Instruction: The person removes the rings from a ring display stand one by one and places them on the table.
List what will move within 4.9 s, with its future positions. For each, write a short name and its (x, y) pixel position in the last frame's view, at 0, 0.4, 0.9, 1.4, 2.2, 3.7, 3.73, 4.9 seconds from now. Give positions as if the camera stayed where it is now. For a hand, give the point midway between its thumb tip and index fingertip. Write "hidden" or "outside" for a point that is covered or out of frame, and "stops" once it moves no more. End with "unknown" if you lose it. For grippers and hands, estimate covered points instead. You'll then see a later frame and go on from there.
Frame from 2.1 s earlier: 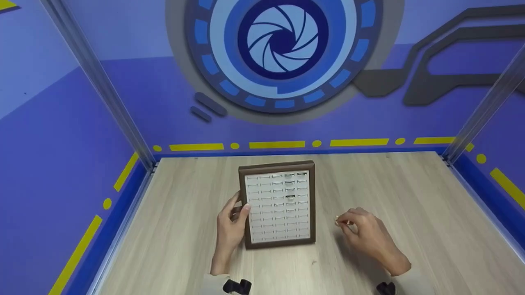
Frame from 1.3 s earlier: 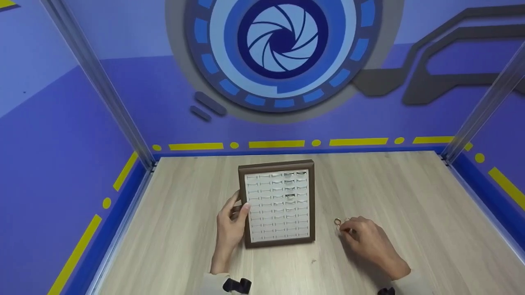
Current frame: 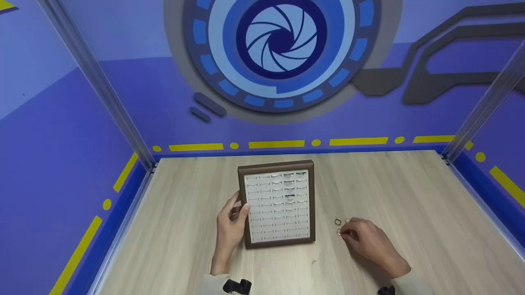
thin metal ring: (301, 173) (301, 173) (301, 173) (301, 173) (301, 173) (299, 173) (299, 173) (308, 185)
right hand: (344, 238) (343, 233) (340, 220) (325, 202) (306, 179) (304, 179) (304, 179) (311, 190)

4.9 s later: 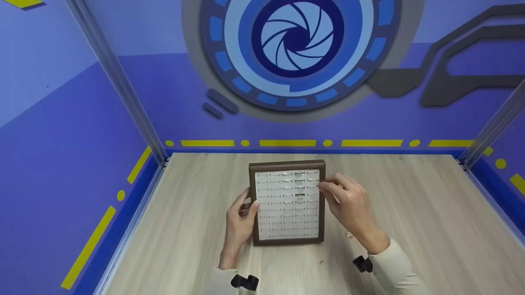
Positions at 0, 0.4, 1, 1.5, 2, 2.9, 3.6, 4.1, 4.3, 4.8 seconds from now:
thin metal ring: (318, 184) (328, 188) (344, 195) (353, 203) (356, 213) (360, 231) stops
right hand: (321, 190) (331, 195) (346, 204) (355, 211) (359, 222) (363, 236) stops

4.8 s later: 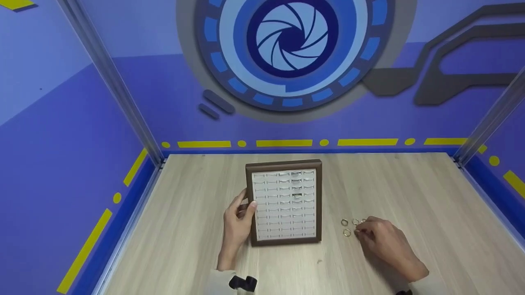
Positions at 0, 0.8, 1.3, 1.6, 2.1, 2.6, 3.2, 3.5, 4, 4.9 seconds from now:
right hand: (359, 234) (348, 223) (331, 209) (321, 204) (305, 202) stops

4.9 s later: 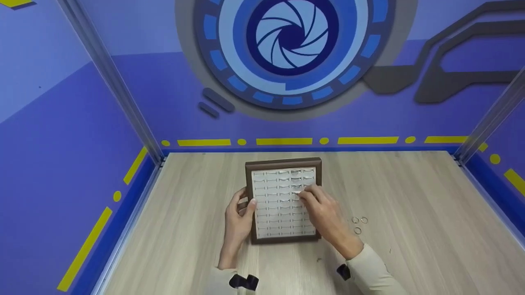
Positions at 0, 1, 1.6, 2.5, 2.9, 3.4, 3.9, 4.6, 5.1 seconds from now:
dark gold ring: (298, 194) (314, 200) (326, 205) (355, 215) (365, 219) (367, 226) stops
right hand: (303, 199) (318, 206) (329, 212) (358, 222) (368, 226) (373, 230) stops

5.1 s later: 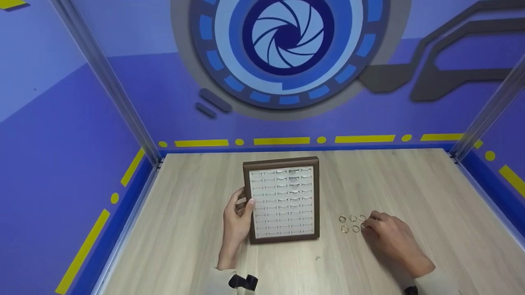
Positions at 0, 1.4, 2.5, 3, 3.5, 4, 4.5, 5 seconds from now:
silver ring: (294, 178) (294, 178) (295, 180) (295, 183) (296, 184) (297, 186) (304, 192) (316, 199)
right hand: (368, 230) (322, 195) (298, 190) (298, 190) (298, 191) (301, 193) (309, 198) (320, 204)

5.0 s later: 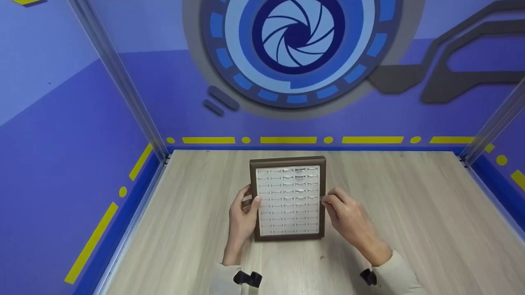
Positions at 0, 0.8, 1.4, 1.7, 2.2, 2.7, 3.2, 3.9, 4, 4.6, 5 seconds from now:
silver ring: (322, 198) (341, 213) (349, 229) (351, 235) (351, 239) (352, 241) (353, 242) (352, 241) (351, 241) hidden hidden
right hand: (326, 204) (346, 220) (353, 235) (355, 241) (354, 245) (354, 246) (355, 246) (353, 245) (352, 244) (336, 224) (324, 212)

